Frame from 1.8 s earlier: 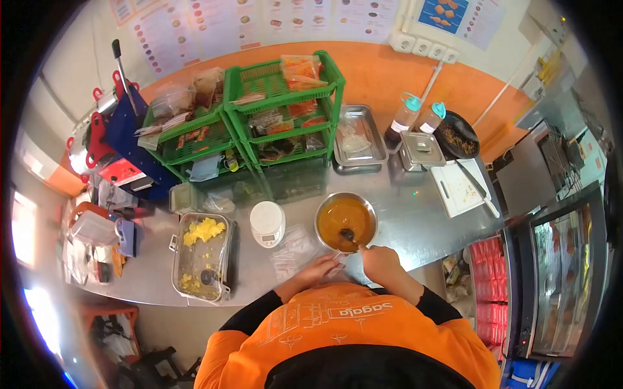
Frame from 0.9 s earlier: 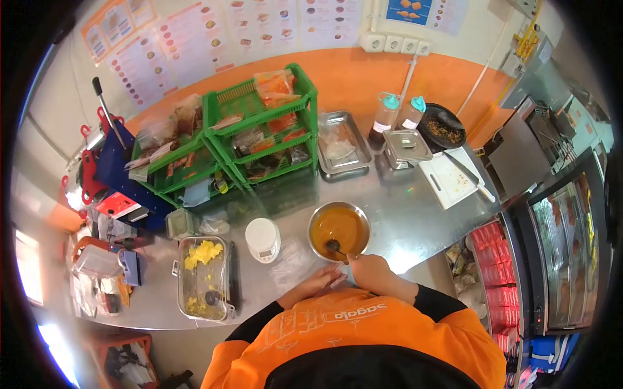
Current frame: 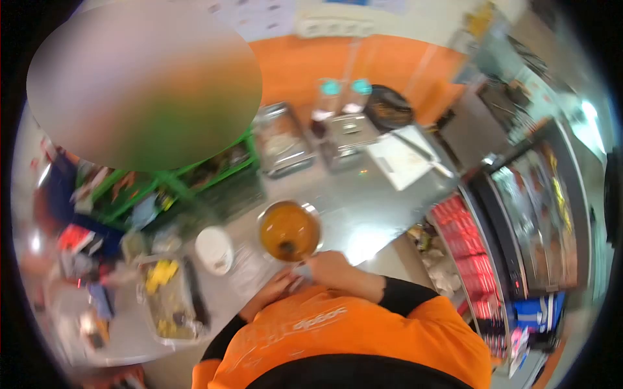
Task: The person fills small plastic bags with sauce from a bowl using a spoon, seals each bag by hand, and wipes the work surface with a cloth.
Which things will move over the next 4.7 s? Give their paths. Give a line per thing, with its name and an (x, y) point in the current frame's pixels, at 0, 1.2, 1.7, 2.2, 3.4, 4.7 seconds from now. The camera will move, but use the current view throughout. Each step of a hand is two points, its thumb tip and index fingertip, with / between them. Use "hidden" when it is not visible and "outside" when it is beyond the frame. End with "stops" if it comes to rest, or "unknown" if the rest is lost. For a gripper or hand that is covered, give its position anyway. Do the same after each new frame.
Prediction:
black long-handled spoon: (290, 252) (317, 248) stops
small clear plastic bag: (300, 273) (296, 288) (331, 304) (429, 323) (443, 335) (454, 336)
left hand: (294, 276)/(302, 267) (293, 288)/(292, 288) (326, 304)/(319, 303) (414, 323)/(409, 321) (443, 336)/(438, 336) (451, 353)/(463, 343)
right hand: (310, 269)/(307, 256) (304, 293)/(308, 288) (340, 313)/(343, 305) (445, 325)/(450, 323) (444, 337)/(443, 335) (443, 335)/(450, 329)

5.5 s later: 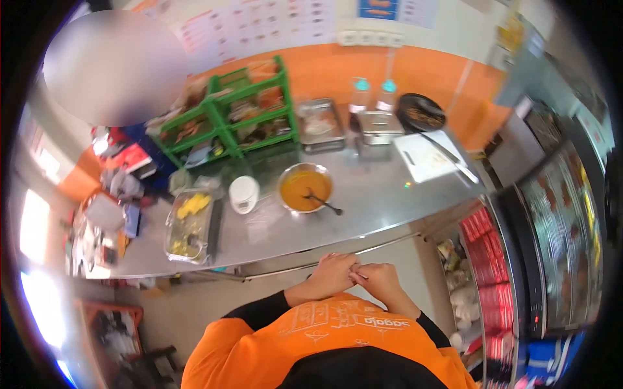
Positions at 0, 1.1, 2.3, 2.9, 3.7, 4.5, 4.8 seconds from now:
black long-handled spoon: (322, 201) (314, 185) (353, 179) (318, 146) (300, 140) (300, 141) (315, 149)
small clear plastic bag: (354, 271) (254, 199) (268, 187) (290, 165) (286, 156) (286, 159) (276, 170)
left hand: (356, 278)/(356, 267) (263, 200)/(257, 199) (276, 188)/(271, 185) (302, 167)/(297, 164) (297, 154)/(294, 155) (298, 158)/(294, 157) (287, 174)/(283, 172)
right hand: (353, 276)/(355, 275) (332, 195)/(334, 197) (370, 185)/(377, 188) (340, 155)/(345, 153) (330, 143)/(330, 135) (326, 147)/(329, 141) (335, 160)/(338, 158)

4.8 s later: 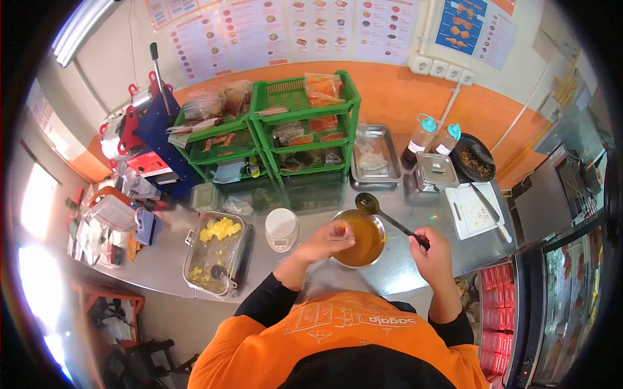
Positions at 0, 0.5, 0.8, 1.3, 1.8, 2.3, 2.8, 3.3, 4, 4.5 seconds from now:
black long-handled spoon: (390, 220) (359, 254) (353, 255) (339, 258) stops
small clear plastic bag: (340, 234) (327, 236) (354, 240) (335, 230) (332, 230) (326, 235) (270, 283) (256, 301) (223, 229) hidden
left hand: (353, 243)/(347, 238) (333, 250)/(335, 240) (356, 253)/(362, 240) (331, 232)/(327, 228) (320, 232)/(317, 229) (311, 235)/(306, 233) (263, 283)/(256, 279) (241, 303)/(233, 304) (205, 240)/(188, 225) (164, 267)/(159, 258)
right hand: (412, 241)/(415, 238) (361, 262)/(366, 246) (350, 247)/(349, 239) (339, 231)/(338, 228) (338, 230)/(339, 224) (325, 236)/(328, 230) (270, 279)/(272, 275) (268, 285)/(268, 282) (226, 215)/(226, 211) (246, 147)/(243, 142)

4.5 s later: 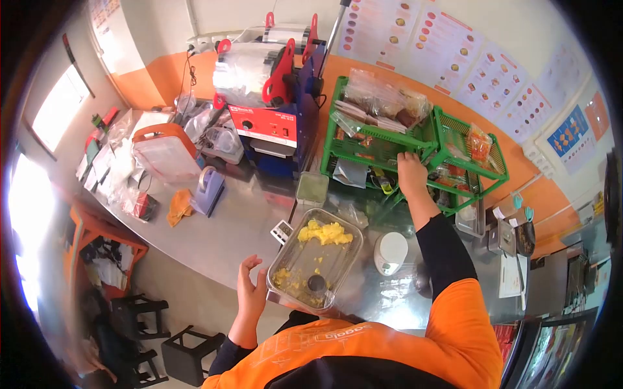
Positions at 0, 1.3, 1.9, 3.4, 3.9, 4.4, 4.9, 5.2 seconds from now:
small clear plastic bag: hidden (405, 295) (401, 290) (417, 295) (346, 308) (201, 291) (174, 319) (181, 343)
left hand: (263, 271)/(255, 258) (405, 305)/(401, 290) (392, 288)/(382, 279) (414, 299)/(412, 293) (345, 316)/(342, 310) (202, 297)/(198, 298) (180, 322)/(177, 323) (186, 346)/(185, 349)
right hand: (404, 166)/(402, 159) (404, 301)/(409, 294) (415, 291)/(413, 291) (413, 298)/(415, 296) (352, 317)/(353, 313) (208, 297)/(212, 292) (172, 222)/(174, 205) (174, 206)/(176, 202)

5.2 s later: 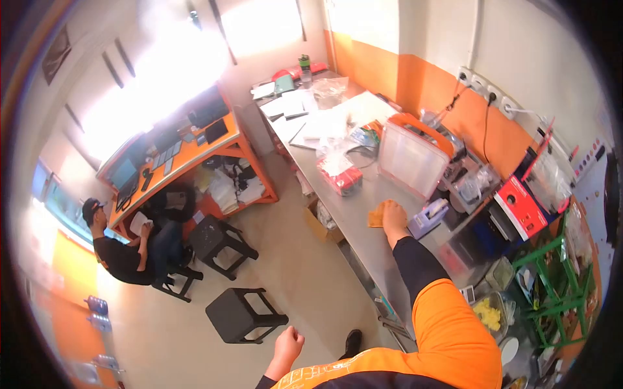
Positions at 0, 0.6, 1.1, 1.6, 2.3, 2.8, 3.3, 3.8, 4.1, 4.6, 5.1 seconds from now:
small clear plastic bag: (296, 330) (367, 308) (482, 342) (507, 373) (506, 375) (504, 385) outside outside outside outside outside
orange cloth: (381, 215) (415, 296) stops
left hand: (301, 336)/(296, 337) (366, 314)/(361, 313) (475, 350)/(474, 348) (502, 379)/(504, 376) (496, 387)/(504, 378) outside/(503, 381) outside/(525, 385) outside/(524, 386) (527, 388)/(534, 378) outside/(524, 381) outside/(515, 387)
right hand: (387, 207)/(389, 204) (424, 295)/(428, 287) (480, 348)/(477, 346) (505, 376)/(506, 375) (500, 377)/(504, 376) (499, 388)/(509, 378) outside outside outside outside outside/(514, 385)

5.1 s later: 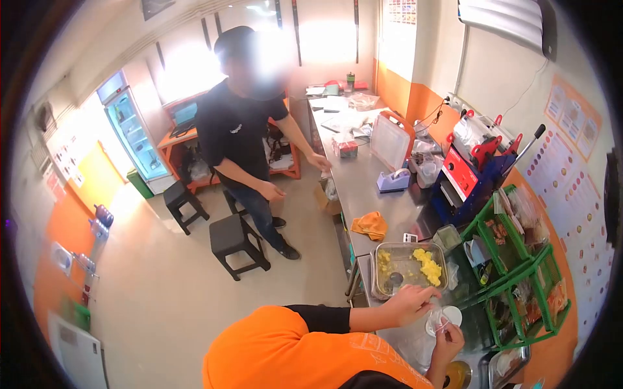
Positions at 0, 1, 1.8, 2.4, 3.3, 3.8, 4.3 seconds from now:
small clear plastic bag: (437, 316) (442, 321) (432, 327) (426, 333) (438, 336) (423, 314) (434, 349)
left hand: (430, 307)/(436, 297) (433, 312)/(441, 301) (419, 338)/(429, 327) (418, 340)/(423, 331) (324, 279)/(333, 284) (284, 350)/(293, 344) (306, 313)/(305, 309)
right hand: (435, 329)/(442, 321) (444, 333)/(451, 326) (419, 337)/(421, 335) (417, 336)/(419, 341) (450, 327)/(448, 318) (433, 307)/(429, 297) (447, 341)/(442, 336)

